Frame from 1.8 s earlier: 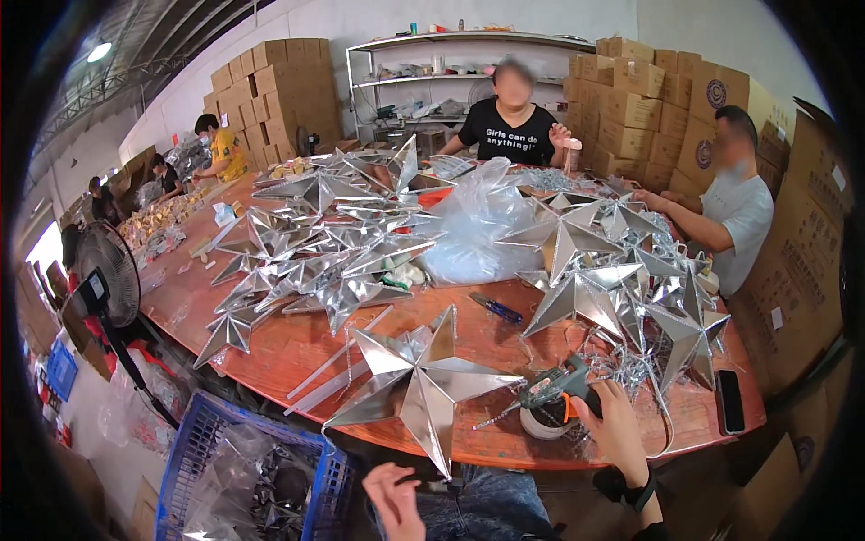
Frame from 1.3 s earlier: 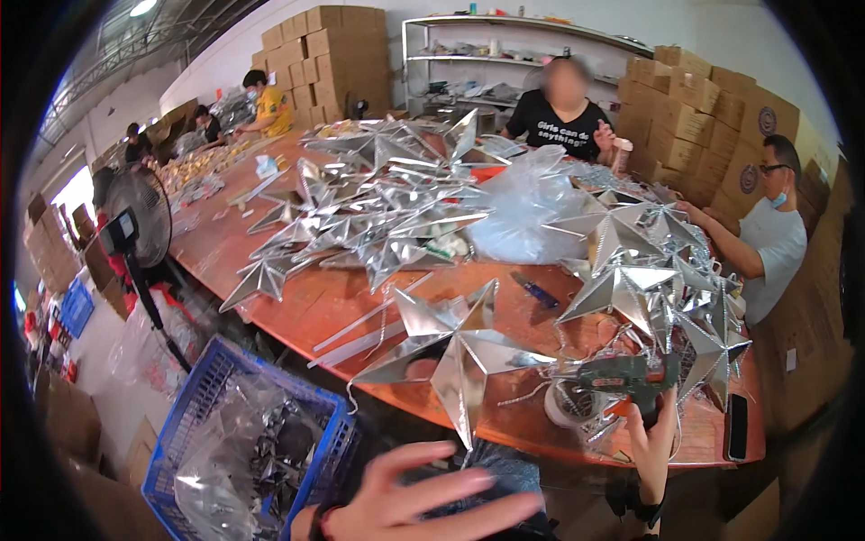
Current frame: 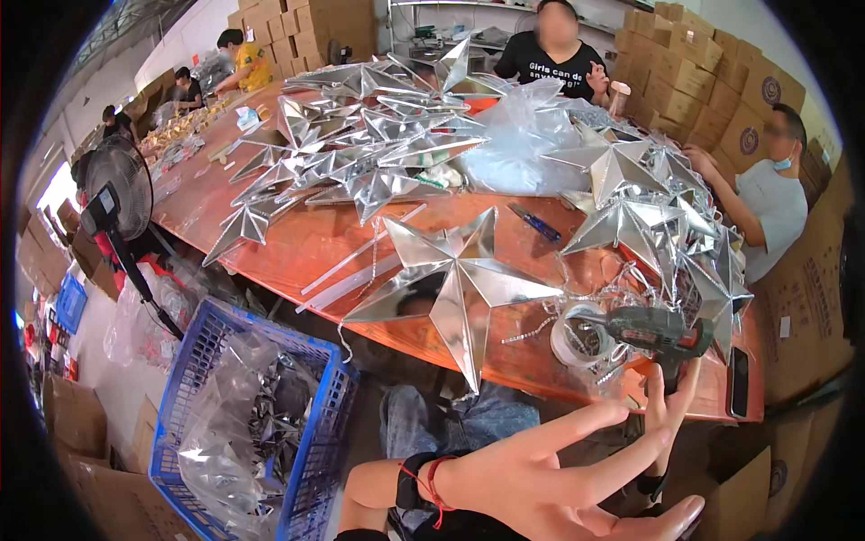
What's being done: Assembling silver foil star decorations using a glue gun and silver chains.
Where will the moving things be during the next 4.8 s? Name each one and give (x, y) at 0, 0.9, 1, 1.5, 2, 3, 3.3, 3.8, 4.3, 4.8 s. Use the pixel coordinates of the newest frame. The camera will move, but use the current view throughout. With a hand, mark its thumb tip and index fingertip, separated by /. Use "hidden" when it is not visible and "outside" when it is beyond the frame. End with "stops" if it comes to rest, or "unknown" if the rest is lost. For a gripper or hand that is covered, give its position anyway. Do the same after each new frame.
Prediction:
green hot glue gun: (658, 333) (664, 330) (668, 334) (658, 340) (650, 342) (664, 365) (670, 360) (652, 354) (656, 356) (628, 352)
left hand: (647, 531)/outside (647, 489)/(658, 477) (560, 471)/(559, 475) (402, 401)/(402, 401) (428, 368)/(424, 343) (285, 404)/(242, 381) (378, 440)/(371, 419) (376, 442)/(374, 422) (375, 442)/(368, 413) (449, 419)/(434, 374)
right hand: (650, 370)/(677, 338) (660, 363)/(663, 361) (657, 366)/(658, 366) (635, 368)/(637, 359) (624, 370)/(621, 355) (642, 380)/(648, 362) (642, 381)/(643, 369) (634, 383)/(652, 361) (636, 388)/(639, 372) (621, 381)/(621, 367)

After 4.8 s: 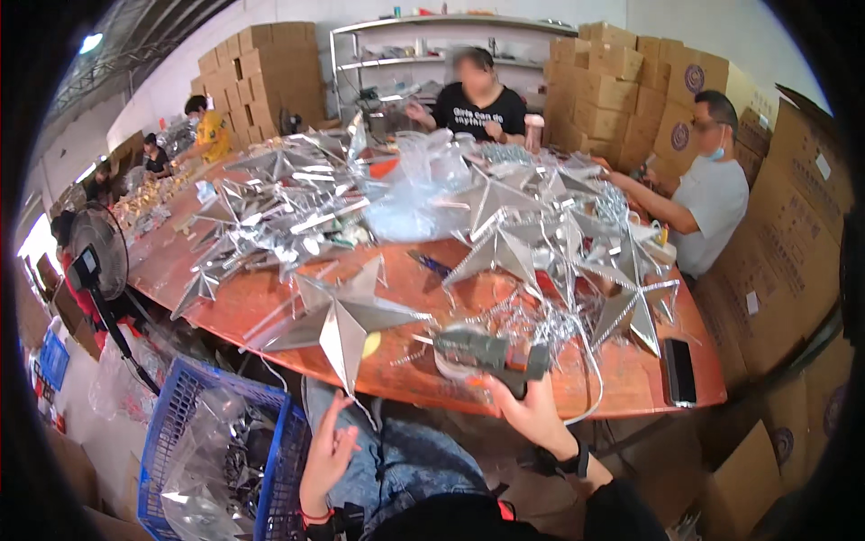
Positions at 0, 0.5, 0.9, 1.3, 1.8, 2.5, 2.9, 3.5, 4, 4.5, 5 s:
silver foil star: (335, 302) (335, 302) (335, 302) (335, 302) (335, 302) (335, 301) (337, 299) (340, 300) (348, 304) (358, 305) (359, 307)
green hot glue gun: (489, 356) (478, 384) (458, 391) (452, 405) (456, 397) (479, 398) (462, 408) (463, 407) (442, 350) (436, 348) (415, 289)
silver bead chain: (366, 414) (371, 416) (358, 408) (352, 409) (361, 429) (354, 408) (351, 404) (349, 402) (356, 412) stops
left hand: (352, 430)/(337, 393) (357, 401)/(377, 406) (354, 405)/(374, 414) (358, 414)/(378, 420) (375, 456)/(386, 460) (367, 422)/(376, 410) (370, 424)/(380, 412) (375, 428)/(379, 415) (381, 441)/(390, 432) (383, 447)/(391, 440) (375, 445)/(384, 443)
right hand: (484, 382)/(486, 370) (471, 404)/(465, 391) (453, 409)/(451, 396) (447, 419)/(446, 394) (447, 417)/(451, 386) (467, 410)/(475, 409) (453, 424)/(458, 411) (455, 432)/(457, 402) (428, 376)/(436, 358) (422, 369)/(430, 352) (398, 314)/(408, 299)

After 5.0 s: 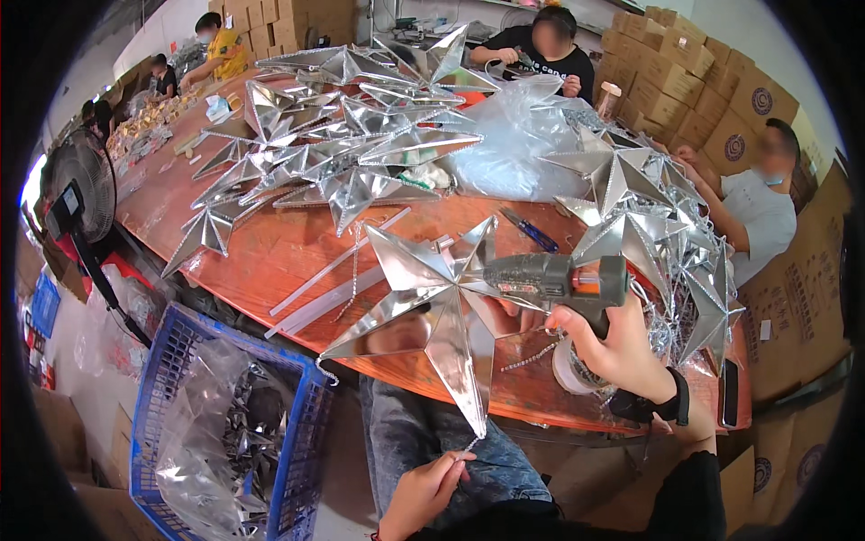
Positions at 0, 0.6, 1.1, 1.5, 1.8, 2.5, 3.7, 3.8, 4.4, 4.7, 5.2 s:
green hot glue gun: (554, 281) (557, 294) (626, 330) (600, 333) (602, 343) stops
left hand: (463, 464)/(471, 458) (468, 465)/(475, 457) (367, 481)/(303, 435) (472, 481)/(385, 426) (477, 482)/(408, 425) (475, 478)/(389, 432) (459, 481)/(412, 433) (449, 481)/(414, 437) (474, 463)/(487, 463) (467, 483)/(478, 483) (478, 493)/(494, 490)
right hand: (554, 323)/(562, 300) (567, 324)/(568, 314) (638, 344)/(631, 365) (625, 350)/(626, 364) (641, 394)/(671, 344) (545, 450)/(588, 373) (564, 460)/(592, 386) (579, 470)/(613, 397) unknown

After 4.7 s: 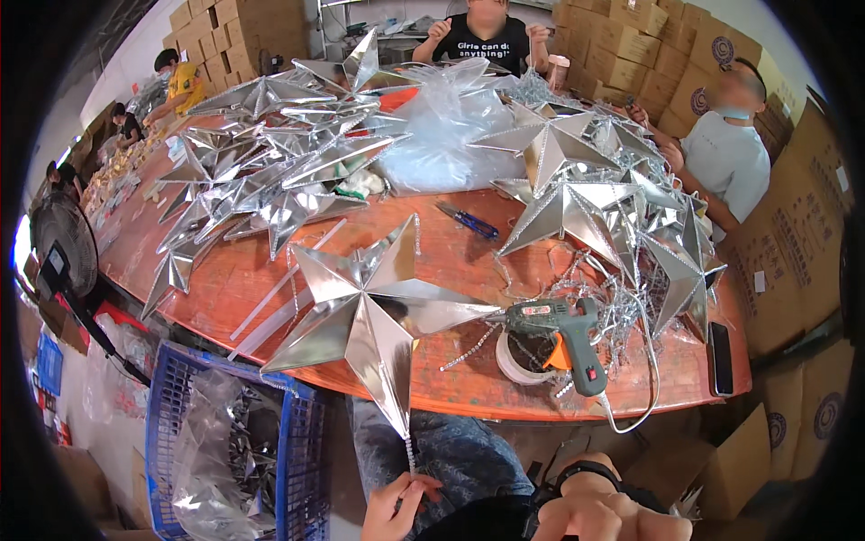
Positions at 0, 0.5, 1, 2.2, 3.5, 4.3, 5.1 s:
silver bead chain: (411, 458) (423, 454) (422, 456) (374, 369) (392, 358) (393, 359) (400, 360)
left hand: (422, 482)/(439, 480) (437, 491)/(458, 486) (423, 483)/(447, 475) (386, 391)/(421, 390) (383, 357)/(369, 314) (379, 354)/(368, 314) (316, 443)/(309, 427)
right hand: outside (463, 513)/(430, 491) (474, 509)/(434, 498) (370, 300)/(374, 291) (371, 291)/(375, 276) (383, 289)/(376, 281) (683, 429)/(685, 425)

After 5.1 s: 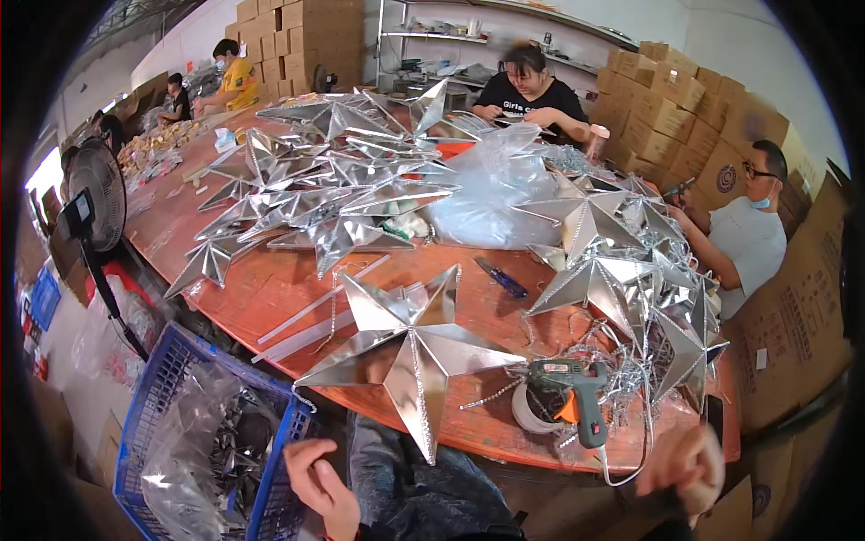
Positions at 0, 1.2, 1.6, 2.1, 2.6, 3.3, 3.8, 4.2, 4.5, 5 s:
silver foil star: (411, 330) (396, 322) (379, 302) (396, 333) (411, 333) (409, 329) (407, 332) (402, 337) (403, 333) (392, 336)
green hot glue gun: (572, 385) (555, 378) (617, 384) (587, 414) (584, 432) (547, 473) (549, 471) (544, 467) (539, 416) (508, 375)
silver bead chain: (420, 395) hidden (325, 339) (340, 368) (351, 368) (351, 363) (349, 367) (348, 367) (350, 361) (340, 365)
silver bead chain: hidden hidden hidden hidden hidden (445, 479) (446, 481) (440, 484) (431, 481) (421, 480)
left hand: (328, 459)/(322, 443) (371, 406)/(337, 386) (310, 372)/(308, 342) (336, 397)/(316, 358) (341, 421)/(332, 384) (450, 491)/(461, 498) (456, 496)/(461, 501) (452, 493)/(459, 494) (441, 493)/(447, 495) (425, 500)/(435, 500)
right hand: (667, 464)/(669, 465) (574, 410)/(591, 394) (601, 435)/(612, 416) (573, 447)/(576, 428) (564, 457)/(559, 439) (542, 499)/(552, 471) (544, 493)/(553, 468) (548, 493)/(554, 464) (553, 454)/(560, 419) (526, 409)/(529, 367)

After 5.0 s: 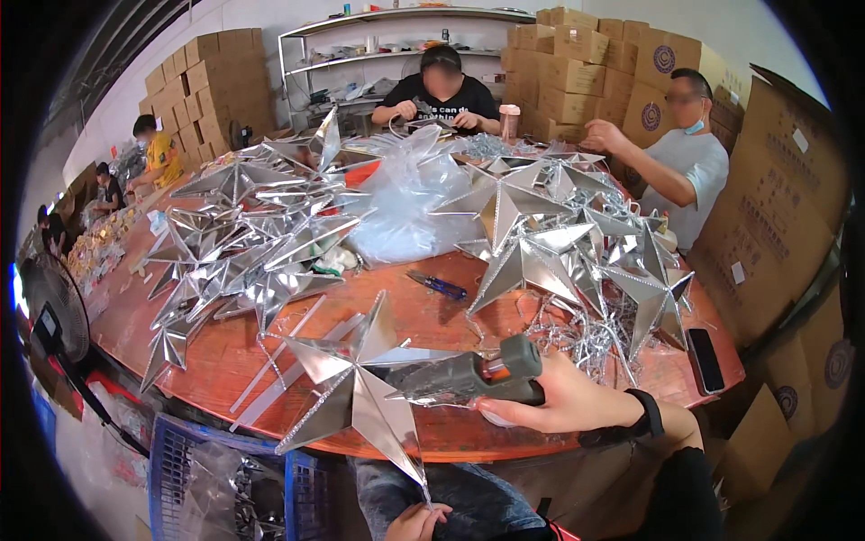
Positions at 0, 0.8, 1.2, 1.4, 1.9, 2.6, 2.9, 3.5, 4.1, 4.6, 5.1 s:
silver foil star: (355, 368) (375, 371) (380, 375) (388, 368) (389, 373) (393, 373) (391, 374) (394, 373) (387, 371) (363, 369) (354, 367)
green hot glue gun: (470, 377) (475, 366) (486, 373) (497, 369) (501, 380) (488, 351) (444, 337) (446, 336) (480, 350) (540, 373) (520, 377)
silver bead chain: (315, 407) (335, 416) (341, 424) (348, 420) (348, 427) (350, 427) (349, 427) (353, 427) (345, 421) (321, 410) (310, 408)
silver bead chain: (427, 496) (433, 491) (445, 505) (453, 503) (461, 506) (461, 506) (463, 506) (464, 504) (463, 503) (443, 499) (445, 488)
left hand: (437, 515)/(448, 512) (424, 499)/(409, 499) (430, 500)/(420, 497) (439, 499)/(428, 488) (441, 506)/(432, 482) (443, 507)/(434, 485) (443, 508)/(434, 488) (440, 506)/(433, 489) (441, 504)/(442, 497) (456, 513)/(453, 510) (466, 516)/(455, 515)
right hand: (489, 410)/(481, 367) (484, 400)/(485, 372) (493, 410)/(497, 367) (497, 402)/(509, 375) (506, 416)/(515, 375) (492, 393)/(504, 347) (457, 373)/(457, 348) (458, 372)/(458, 346) (492, 387)/(494, 353) (564, 395)/(557, 368) (544, 370)/(542, 357)

